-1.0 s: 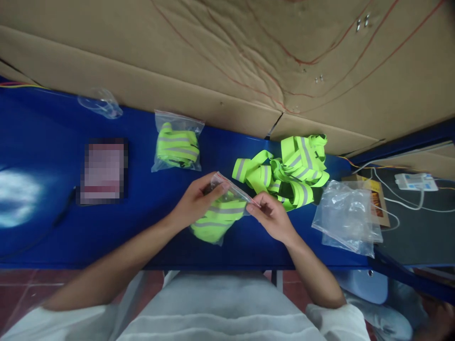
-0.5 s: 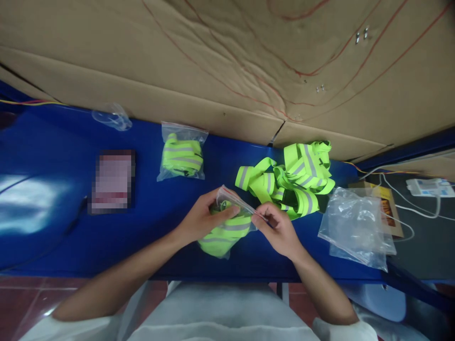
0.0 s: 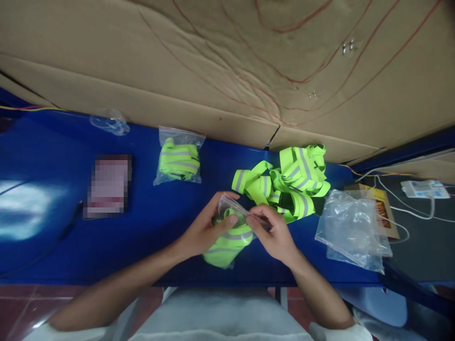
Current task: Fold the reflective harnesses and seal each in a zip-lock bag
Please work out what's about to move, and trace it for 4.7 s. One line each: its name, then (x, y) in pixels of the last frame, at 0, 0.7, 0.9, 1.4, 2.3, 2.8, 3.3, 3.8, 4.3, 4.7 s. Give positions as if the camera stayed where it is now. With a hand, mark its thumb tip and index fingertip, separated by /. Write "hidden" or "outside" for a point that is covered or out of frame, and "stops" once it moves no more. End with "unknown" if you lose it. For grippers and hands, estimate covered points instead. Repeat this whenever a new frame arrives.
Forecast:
zip-lock bag with folded harness: (229, 237) (230, 241) (229, 242) (227, 244) (195, 168) (202, 153) stops
neon reflective harness: (270, 189) (270, 189) (270, 189) (270, 189) (270, 189) (270, 189) (278, 189) (217, 186) (202, 146) (197, 134)
left hand: (236, 211)/(236, 198) (235, 202)/(234, 208) (236, 204)/(234, 208) (239, 210)/(237, 209) (186, 137)/(187, 129) (245, 231)/(270, 233) (277, 173)/(281, 174) (185, 79)/(204, 84) outside (8, 15)/(4, 2)
right hand: (248, 218)/(249, 219) (248, 217)/(250, 222) (248, 217)/(250, 222) (246, 219)/(248, 221) (313, 248)/(307, 243) (349, 246)/(342, 241) (298, 222)/(327, 195) (253, 236)/(227, 183) (275, 181)/(268, 152) (324, 151)/(325, 136)

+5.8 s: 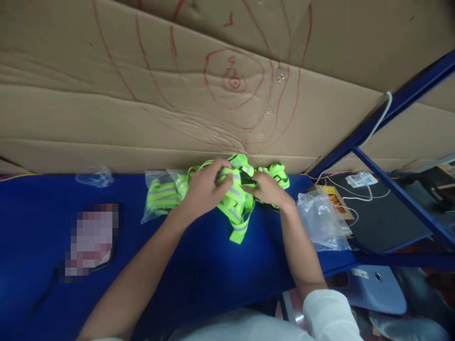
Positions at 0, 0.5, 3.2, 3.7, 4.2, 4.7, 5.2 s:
neon reflective harness: (235, 194) (243, 190) (212, 220) (220, 297) (224, 299) (220, 276) (216, 279)
left hand: (227, 174)/(227, 169) (251, 196)/(259, 170) unknown
right hand: (242, 187)/(246, 186) (261, 174)/(246, 167) (398, 203)/(385, 205) (324, 206)/(329, 185) (256, 181)/(250, 148) (251, 175)/(247, 143) (236, 188)/(237, 147)

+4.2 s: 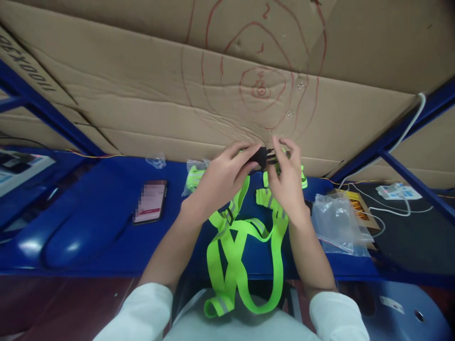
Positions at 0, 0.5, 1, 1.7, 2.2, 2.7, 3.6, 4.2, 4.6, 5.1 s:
neon reflective harness: (238, 242) (236, 230) (234, 229) (240, 216) (246, 204) (251, 209) (246, 210) (250, 206) (249, 205) (247, 203)
left hand: (254, 162)/(264, 146) (249, 159)/(257, 144) (250, 161)/(260, 146) (262, 190)/(264, 138) (260, 166)/(245, 122) (254, 149)/(257, 144) (263, 177)/(264, 169) (273, 185)/(271, 178) (265, 190)/(270, 184) (263, 188)/(260, 191)
right hand: (272, 165)/(268, 136) (268, 161)/(267, 134) (255, 170)/(258, 135) (261, 172)/(271, 139) (262, 172)/(258, 158) (271, 155)/(266, 163) (261, 167)/(255, 158) (273, 152)/(273, 152) (269, 152)/(267, 151) (266, 159)/(261, 150)

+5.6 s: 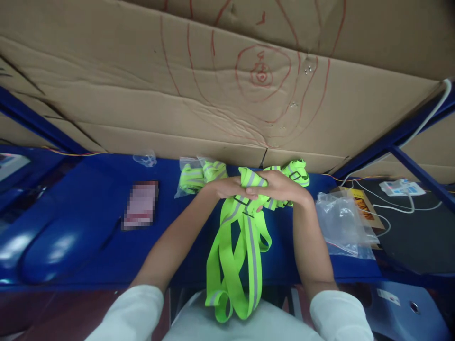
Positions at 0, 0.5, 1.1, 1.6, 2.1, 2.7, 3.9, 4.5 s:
neon reflective harness: (242, 223) (253, 199) (241, 196) (261, 184) (251, 184) (255, 181) (255, 180) (266, 172)
left hand: (257, 201)/(261, 196) (269, 196)/(270, 200) (264, 184)/(259, 193) (268, 194)/(268, 200) (263, 179)/(259, 187) (267, 198)/(267, 204) (267, 198)/(271, 187) (252, 200)/(266, 172)
right hand: (246, 191)/(252, 189) (265, 159)/(268, 166) (255, 158)/(246, 160) (279, 148)/(273, 152) (267, 161)/(258, 151) (271, 163)/(265, 172) (258, 160)/(263, 148) (277, 152)/(287, 138)

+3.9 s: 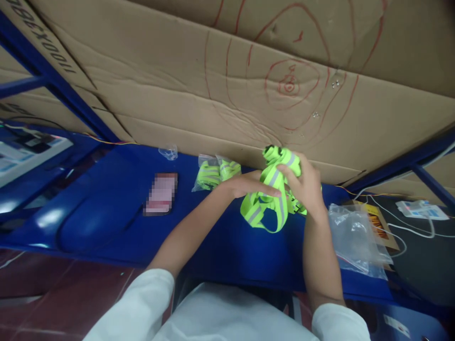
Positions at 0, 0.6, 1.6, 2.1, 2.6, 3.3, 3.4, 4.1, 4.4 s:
neon reflective harness: (273, 184) (285, 178) (282, 182) (277, 176) (269, 172) (281, 167) (281, 164) (274, 179) (265, 166)
left hand: (284, 202)/(288, 193) (272, 202)/(285, 177) (288, 197)/(289, 182) (286, 192)/(284, 150) (283, 187)/(267, 128) (278, 190)/(279, 178) (277, 186)/(277, 169) (281, 203)/(283, 162) (279, 168)/(262, 153)
right hand: (279, 166)/(283, 155) (299, 160)/(309, 148) (301, 160)/(294, 157) (288, 157)/(273, 161) (266, 181)/(270, 152) (285, 167)/(289, 179) (285, 166)/(286, 174) (274, 165)/(262, 175) (264, 183)/(269, 151)

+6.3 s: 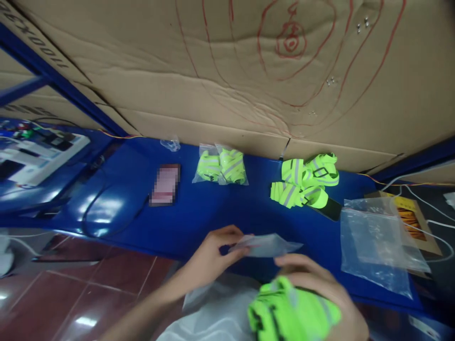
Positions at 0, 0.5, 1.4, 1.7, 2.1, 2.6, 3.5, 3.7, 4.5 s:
neon reflective harness: (347, 280) (247, 284) (266, 275) (274, 265) (270, 265) (263, 267) (282, 294) (301, 268) (284, 250)
clear zip-lock bag: (267, 246) (247, 212) (251, 218) (248, 208) (255, 211) (251, 225) (261, 236) (257, 234) (244, 231)
left hand: (251, 252)/(257, 252) (230, 249)/(241, 230) (245, 272)/(270, 222) (235, 254)/(271, 218) (254, 252)/(279, 216) (236, 258)/(267, 215) (248, 263)/(269, 228) (248, 266)/(266, 220) (268, 265)/(282, 228)

